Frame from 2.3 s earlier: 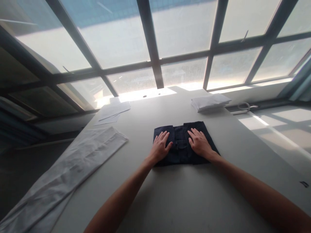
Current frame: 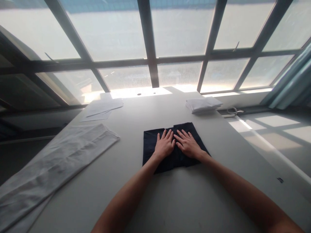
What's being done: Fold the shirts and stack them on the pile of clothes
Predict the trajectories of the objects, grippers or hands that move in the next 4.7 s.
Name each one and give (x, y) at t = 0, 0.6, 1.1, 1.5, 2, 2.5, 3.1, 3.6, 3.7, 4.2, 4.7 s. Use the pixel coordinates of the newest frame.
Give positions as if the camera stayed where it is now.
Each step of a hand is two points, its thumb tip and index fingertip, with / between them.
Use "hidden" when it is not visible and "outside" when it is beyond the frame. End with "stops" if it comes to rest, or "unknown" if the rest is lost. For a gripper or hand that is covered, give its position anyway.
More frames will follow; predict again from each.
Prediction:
dark navy shirt: (174, 148) (176, 147) (177, 147) (176, 147) (164, 152) (160, 151) (158, 151) (158, 152) (163, 152) (167, 148) (169, 145)
left hand: (175, 141)/(175, 132) (177, 142)/(173, 133) (178, 144)/(173, 135) (177, 147)/(173, 135) (159, 140)/(164, 137) (153, 141)/(158, 141) (146, 142)/(144, 134) (144, 145)/(143, 135) (145, 149)/(141, 137) (158, 137)/(160, 131) (151, 144)/(150, 135)
right hand: (176, 143)/(173, 135) (199, 131)/(202, 134) (194, 135)/(193, 135) (188, 132)/(186, 127) (161, 135)/(163, 125) (165, 134)/(162, 130) (162, 143)/(161, 134) (162, 145)/(159, 135) (166, 142)/(164, 131) (152, 166)/(155, 148) (190, 153)/(179, 147)

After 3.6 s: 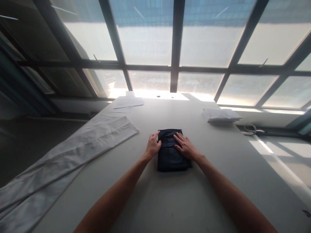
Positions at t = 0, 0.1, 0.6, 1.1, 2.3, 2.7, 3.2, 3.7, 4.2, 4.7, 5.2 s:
dark navy shirt: (172, 150) (176, 151) (180, 148) (183, 146) (186, 148) (186, 147) (186, 145) (190, 144) (223, 104) (219, 112) (214, 111)
left hand: (159, 141)/(160, 132) (159, 145)/(158, 134) (173, 136)/(175, 131) (165, 141)/(165, 134) (177, 153)/(174, 148) (176, 153)/(171, 144) (174, 149)/(169, 140) (180, 147)/(175, 138) (212, 110)/(209, 102) (211, 113)/(209, 108) (206, 114)/(203, 111)
right hand: (176, 145)/(174, 135) (180, 142)/(179, 132) (165, 161)/(170, 146) (202, 158)/(193, 150) (204, 157)/(204, 149) (205, 152)/(206, 148) (207, 150)/(208, 142) (214, 148)/(209, 138) (243, 108)/(241, 103) (237, 112)/(236, 109) (231, 113)/(229, 116)

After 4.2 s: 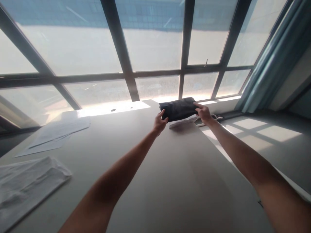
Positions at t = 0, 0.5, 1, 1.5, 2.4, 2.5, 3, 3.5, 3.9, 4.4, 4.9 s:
dark navy shirt: (178, 109) (180, 115) (176, 116) (169, 121) stops
white long-sleeved shirt: (24, 188) (24, 188) (24, 188) (24, 188) (24, 188) (24, 188) outside outside outside outside (35, 224)
left hand: (168, 118)/(164, 109) (171, 120)/(169, 114) (167, 122)/(165, 119) (152, 133)/(150, 128) (67, 220)/(77, 201) (50, 223)/(60, 204) outside (54, 212)/(54, 204) outside outside unknown
right hand: (195, 110)/(193, 104) (194, 113)/(193, 110) (190, 115)/(189, 117) unknown

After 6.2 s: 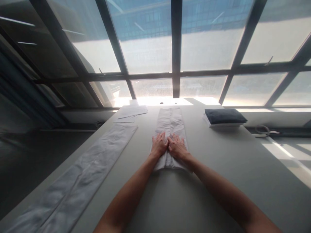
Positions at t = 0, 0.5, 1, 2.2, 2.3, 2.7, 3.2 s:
white long-sleeved shirt: (170, 136) (171, 136) (179, 137) (180, 139) stops
left hand: (168, 140)/(166, 133) (168, 141)/(168, 136) (168, 141)/(168, 135) (173, 145)/(173, 138) (173, 144)/(172, 139) (170, 142)/(171, 135) (172, 143)/(170, 135)
right hand: (169, 146)/(167, 137) (176, 132)/(176, 128) unknown

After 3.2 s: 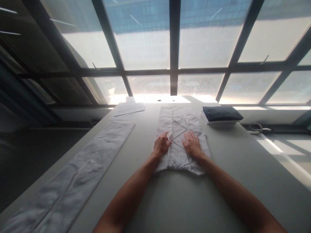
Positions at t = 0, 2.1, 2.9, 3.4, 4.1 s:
white long-sleeved shirt: (179, 137) (171, 138) stops
left hand: (170, 140)/(168, 132) (144, 134)/(142, 133) (153, 136)/(150, 131) (156, 137)/(156, 132) (159, 134)/(157, 127)
right hand: (184, 141)/(185, 134) (184, 141)/(185, 134) (184, 141)/(185, 134) (181, 130)/(182, 129) (159, 151)/(151, 148)

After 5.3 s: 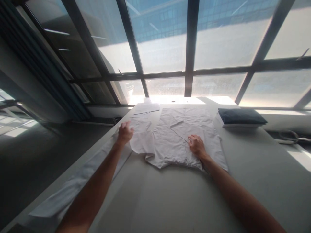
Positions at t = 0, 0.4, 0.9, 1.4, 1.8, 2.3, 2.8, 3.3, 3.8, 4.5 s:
left hand: (133, 128)/(131, 123) (135, 150)/(139, 149) (126, 147)/(131, 142) (170, 145)/(173, 141) (170, 145)/(173, 141) (170, 145)/(173, 142) (169, 145)/(172, 141) (169, 144)/(171, 140) (170, 144)/(171, 140) (172, 146)/(174, 143)
right hand: (189, 141)/(188, 138) (189, 142)/(188, 139) (187, 144)/(184, 141) (186, 143)/(187, 138) (174, 136)/(175, 132) (167, 126)/(170, 124) (288, 119)/(269, 117) outside unknown

